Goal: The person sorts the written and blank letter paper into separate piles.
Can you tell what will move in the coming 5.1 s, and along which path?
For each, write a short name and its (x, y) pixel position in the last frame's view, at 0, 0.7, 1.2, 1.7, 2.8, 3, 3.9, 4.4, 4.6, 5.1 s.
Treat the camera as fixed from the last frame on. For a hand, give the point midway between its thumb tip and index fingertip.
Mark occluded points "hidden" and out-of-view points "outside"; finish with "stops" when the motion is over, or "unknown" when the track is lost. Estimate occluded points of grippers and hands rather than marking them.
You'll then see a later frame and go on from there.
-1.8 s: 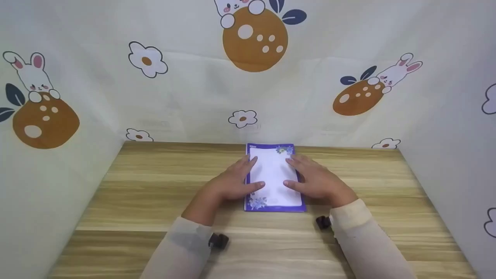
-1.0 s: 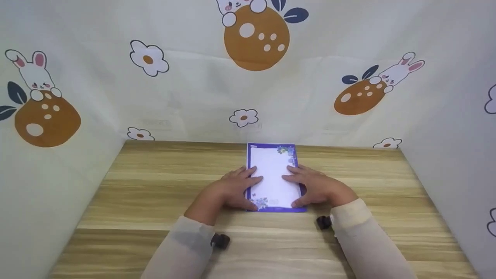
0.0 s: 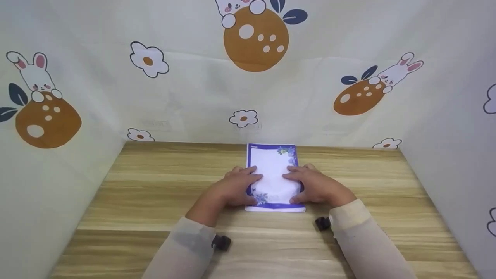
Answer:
purple-bordered floral letter paper: (274, 175) (274, 175) (275, 174) (296, 170) (341, 172) (339, 176) stops
left hand: (258, 191) (257, 178) (250, 170) (270, 169) (314, 178) (312, 181) (318, 182) (299, 170) (284, 167) (246, 160)
right hand: (283, 191) (287, 174) (296, 164) (317, 162) (362, 169) (361, 172) (359, 172) (339, 163) (328, 161) (301, 155)

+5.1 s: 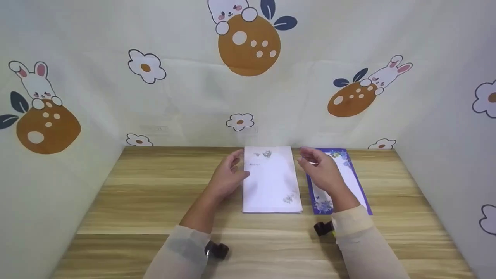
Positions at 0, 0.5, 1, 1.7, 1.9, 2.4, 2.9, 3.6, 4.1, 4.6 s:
white letter paper with writing: (270, 178) (270, 178) (270, 178) (267, 179) (267, 179) (268, 179) (270, 178) (268, 176) (243, 172) (214, 173)
left hand: (243, 163) (247, 175) (251, 185) (253, 197) (253, 196) (252, 194) (253, 185) (242, 176) (217, 174) (191, 172)
right hand: (297, 156) (285, 168) (280, 183) (279, 199) (280, 196) (282, 196) (287, 182) (291, 176) (266, 170) (237, 170)

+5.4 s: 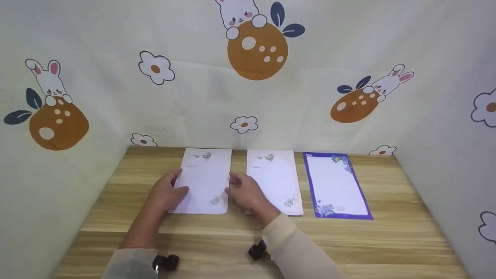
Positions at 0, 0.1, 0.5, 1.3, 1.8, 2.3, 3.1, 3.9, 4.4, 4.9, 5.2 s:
white letter paper with writing: (274, 181) (274, 181) (274, 181) (274, 181) (274, 181) (271, 184) (273, 183) (274, 183) (274, 181) (249, 177) (232, 178)
left hand: (181, 179) (182, 180) (196, 173) (247, 170) (251, 184) (258, 197) (257, 197) (251, 186) (247, 181) (224, 176) (206, 176)
right hand: (225, 182) (224, 183) (236, 179) (299, 171) (292, 179) (284, 200) (285, 198) (291, 186) (293, 181) (269, 177) (251, 179)

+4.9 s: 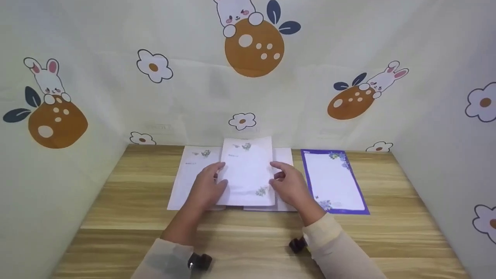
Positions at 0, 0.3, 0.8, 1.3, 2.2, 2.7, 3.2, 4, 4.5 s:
white letter paper with writing: (246, 171) (230, 173) (206, 172) (201, 174) stops
blank white letter paper: (282, 156) (282, 156) (282, 156) (282, 156) (282, 156) (282, 156) (282, 156) (269, 178) (269, 178)
left hand: (222, 174) (205, 173) (181, 172) (179, 175) (200, 169) (234, 169) (248, 176) (255, 196) (253, 192)
right hand: (267, 174) (249, 175) (225, 175) (219, 180) (235, 175) (277, 169) (287, 171) (281, 197) (284, 190)

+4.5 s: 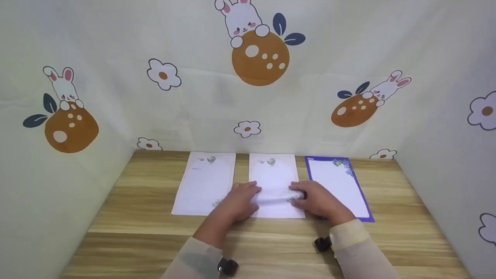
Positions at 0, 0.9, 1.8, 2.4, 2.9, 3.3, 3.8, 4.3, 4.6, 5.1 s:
blank white letter paper: (275, 184) (275, 184) (316, 183) (342, 186) (339, 190) (339, 191) (344, 190) stops
left hand: (257, 199) (252, 189) (289, 188) (314, 195) (317, 202) (315, 197) (281, 182) (246, 177) (247, 180) (257, 195)
right hand: (288, 197) (293, 189) (335, 189) (363, 193) (360, 194) (357, 190) (324, 179) (297, 171) (294, 178) (288, 199)

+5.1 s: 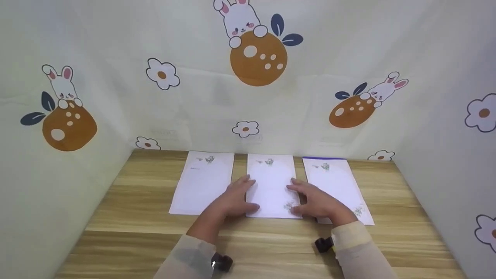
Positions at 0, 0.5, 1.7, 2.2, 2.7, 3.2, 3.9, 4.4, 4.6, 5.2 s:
blank white letter paper: (273, 185) (273, 186) (273, 186) (282, 180) (306, 181) (332, 186) (337, 189) stops
left hand: (254, 195) (254, 200) (250, 188) (256, 184) (279, 186) (304, 193) (316, 199) (309, 191) (292, 185) (251, 177)
right hand: (286, 199) (286, 203) (292, 190) (303, 183) (327, 183) (351, 189) (359, 192) (346, 186) (332, 181) (294, 174)

